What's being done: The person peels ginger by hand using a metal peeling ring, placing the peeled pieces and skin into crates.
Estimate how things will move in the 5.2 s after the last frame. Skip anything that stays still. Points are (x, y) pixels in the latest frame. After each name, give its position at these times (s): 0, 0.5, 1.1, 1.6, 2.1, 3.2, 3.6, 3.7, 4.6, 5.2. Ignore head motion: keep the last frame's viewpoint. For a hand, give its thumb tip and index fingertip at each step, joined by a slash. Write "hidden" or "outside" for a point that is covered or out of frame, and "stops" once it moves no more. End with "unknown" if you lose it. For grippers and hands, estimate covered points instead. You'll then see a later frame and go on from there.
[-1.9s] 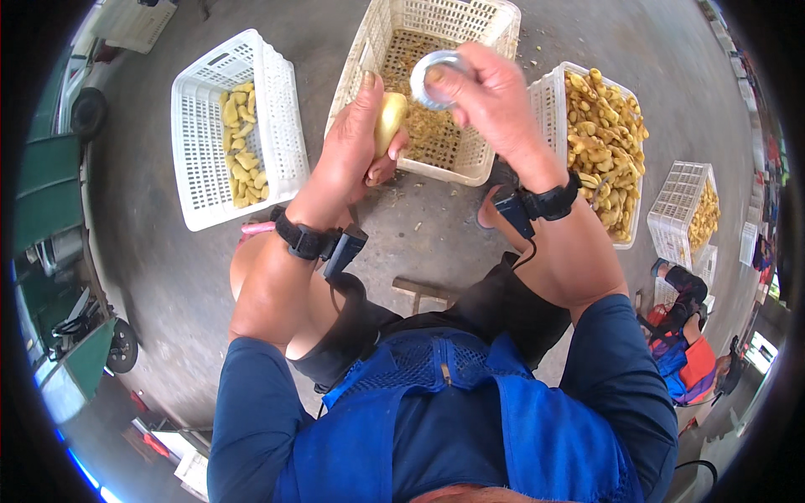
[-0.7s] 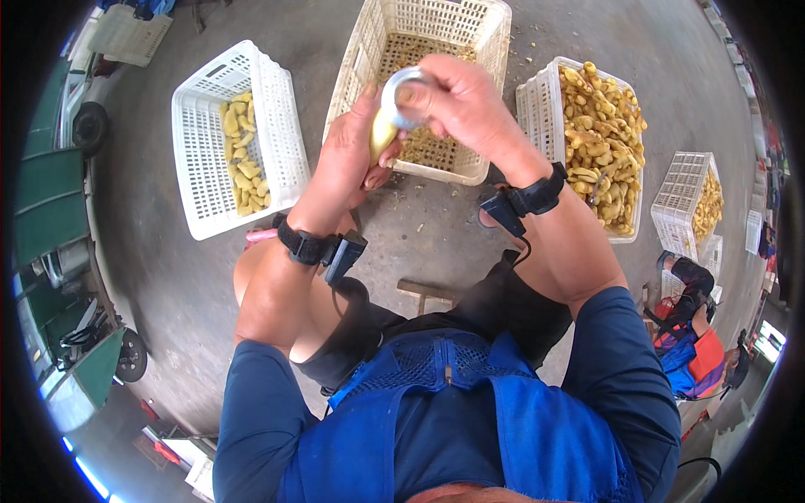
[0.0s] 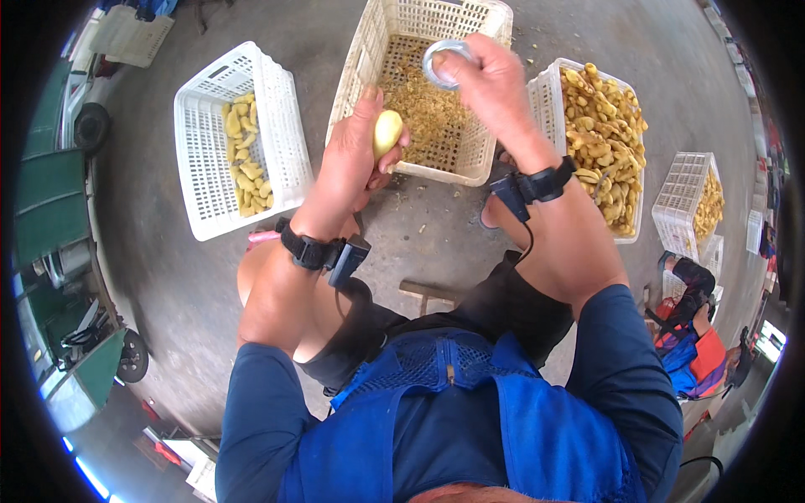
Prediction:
metal peeling ring: (449, 64) (411, 107) (407, 115) (432, 83) (448, 70) (428, 87) (426, 107) (419, 118) (438, 95) (438, 92)
smooth tapered ginger piece: (386, 132) (383, 136) (379, 135) (378, 130) (376, 129) (380, 137) (388, 139) (386, 142) (367, 111) (374, 106)
left hand: (367, 87)/(400, 139) (367, 87)/(401, 131) (359, 84)/(397, 117) (355, 83)/(397, 132) (354, 85)/(394, 136) (353, 87)/(391, 153) (360, 93)/(401, 143) (367, 96)/(398, 146) (325, 72)/(389, 115) (357, 70)/(392, 102)
right hand: (428, 66)/(438, 71) (402, 104)/(413, 105) (394, 117)/(408, 115) (420, 79)/(431, 85) (430, 69)/(438, 74) (414, 81)/(422, 91) (418, 89)/(416, 105) (407, 101)/(411, 119) (428, 80)/(431, 100) (426, 82)/(444, 98)

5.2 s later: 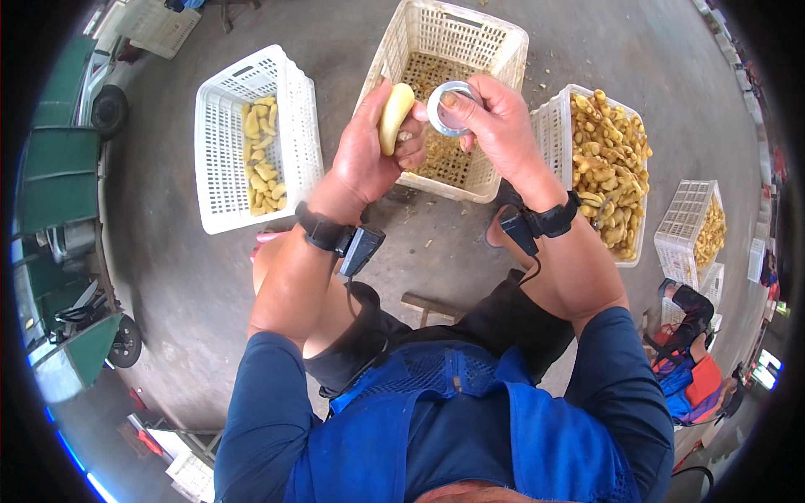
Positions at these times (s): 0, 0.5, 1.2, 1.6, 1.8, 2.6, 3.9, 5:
metal peeling ring: (454, 108) (443, 115) (446, 112) (475, 90) (449, 112) (470, 92) (484, 78) (446, 101)
smooth tapered ginger piece: (395, 117) (407, 135) (407, 124) (407, 121) (408, 121) (421, 137) (407, 136) (241, 139)
left hand: (381, 82)/(412, 115) (406, 96)/(425, 119) (400, 88)/(421, 112) (400, 88)/(426, 115) (396, 87)/(421, 114) (414, 102)/(436, 131) (402, 107)/(423, 127) (241, 110)/(276, 100)
right hand: (444, 99)/(460, 114) (433, 106)/(456, 121) (432, 104)/(445, 116) (466, 79)/(469, 90) (437, 102)/(459, 118) (456, 89)/(461, 90) (462, 75)/(471, 83) (432, 95)/(442, 102)

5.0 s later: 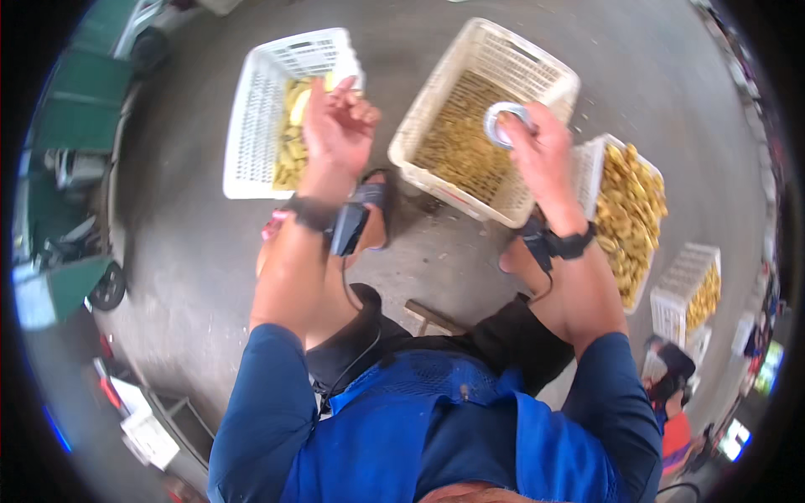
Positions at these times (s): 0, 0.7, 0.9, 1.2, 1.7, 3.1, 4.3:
metal peeling ring: (508, 124) (547, 125) (568, 131) (618, 159) (626, 218) hidden (563, 125)
left hand: (307, 79)/(345, 80) (479, 194)/(474, 187) (477, 200)/(472, 189) (497, 203)/(489, 194) (516, 201)/(504, 189) (514, 193)/(508, 182) (509, 119)/(526, 142)
right hand: (498, 116)/(504, 124) (539, 118)/(544, 121) (562, 124)/(566, 123) (613, 151)/(621, 154) (628, 212)/(631, 219) (641, 216)/(642, 220) (562, 114)/(557, 114)

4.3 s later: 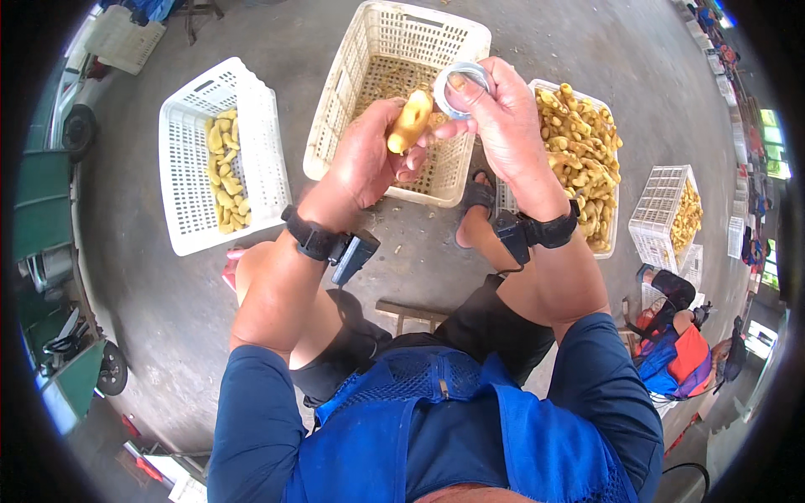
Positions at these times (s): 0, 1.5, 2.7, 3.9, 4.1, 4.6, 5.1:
metal peeling ring: (462, 91) (401, 103) (413, 84) (379, 119) (398, 98) (372, 131) (414, 88)
knobbed ginger piece: (410, 122) (377, 127) (366, 139) (356, 140) (366, 136) (351, 152) (355, 138)
left hand: (400, 103)/(427, 122) (363, 100)/(385, 119) (353, 119)/(378, 139) (341, 110)/(372, 132) (349, 124)/(373, 140) (341, 121)/(368, 139) (340, 115)/(364, 129)
right hand: (456, 79)/(454, 80) (395, 110)/(406, 106) (404, 91)/(407, 87) (367, 123)/(377, 118) (394, 96)/(402, 93) (358, 135)/(367, 131) (401, 94)/(405, 90)

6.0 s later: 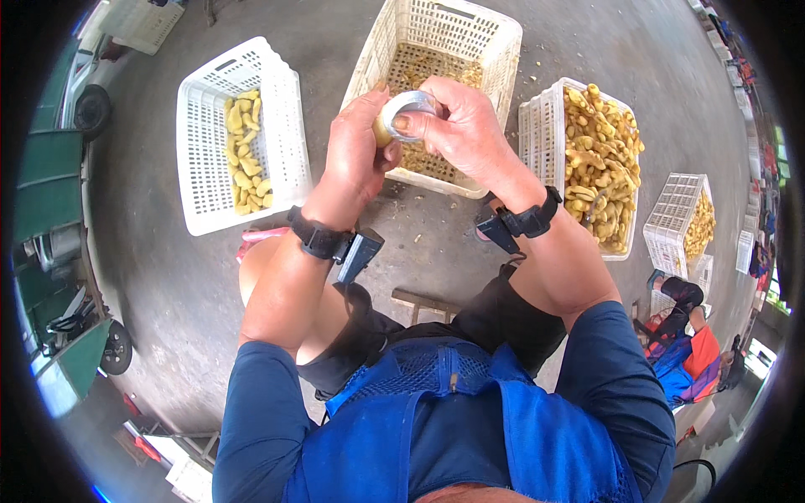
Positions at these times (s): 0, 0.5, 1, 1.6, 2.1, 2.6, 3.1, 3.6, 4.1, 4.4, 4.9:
metal peeling ring: (410, 116) (427, 103) (420, 112) (418, 117) (426, 101) (440, 89) (482, 63) (460, 72) (428, 92) (449, 80) (474, 67)
knobbed ginger piece: (382, 128) (386, 117) (389, 120) (387, 130) (398, 121) (405, 113) (406, 117) (404, 110) (391, 113) (386, 106) (388, 113)
left hand: (378, 90)/(394, 101) (373, 85)/(392, 100) (378, 88)/(392, 101) (379, 96)/(397, 110) (386, 93)/(403, 117) (428, 126)/(419, 117) (423, 127)/(419, 124) (402, 109)/(415, 125) (374, 93)/(407, 127) (362, 86)/(409, 114) (363, 92)/(408, 118)
right hand: (402, 118)/(414, 116) (418, 106)/(424, 101) (410, 114)/(421, 106) (408, 119)/(403, 106) (419, 99)/(420, 103) (438, 80)/(430, 87) (463, 62)/(460, 65) (447, 69)/(445, 70) (422, 88)/(421, 87) (441, 76)/(438, 72) (453, 66)/(454, 69)

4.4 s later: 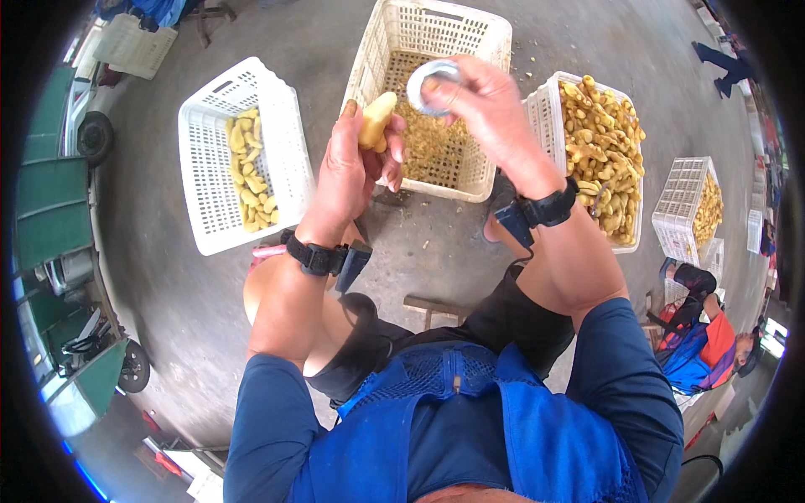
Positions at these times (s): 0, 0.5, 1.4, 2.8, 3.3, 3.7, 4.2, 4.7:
metal peeling ring: (436, 88) (461, 72) (434, 91) (406, 115) (419, 101) (414, 109) (401, 117) (410, 114)
knobbed ginger piece: (376, 121) (378, 127) (381, 129) (376, 147) (374, 139) (374, 149) (366, 151) (352, 133)
left hand: (351, 103)/(400, 126) (352, 109)/(399, 130) (355, 105)/(397, 127) (361, 114)/(385, 131) (353, 108)/(385, 127) (359, 112)/(384, 143) (354, 120)/(371, 137) (368, 123)/(369, 132)
right hand: (428, 85)/(425, 81) (439, 74)/(442, 76) (427, 89)/(431, 90) (402, 113)/(410, 116) (415, 93)/(412, 104) (412, 100)/(411, 113) (399, 108)/(390, 118) (405, 103)/(397, 112)

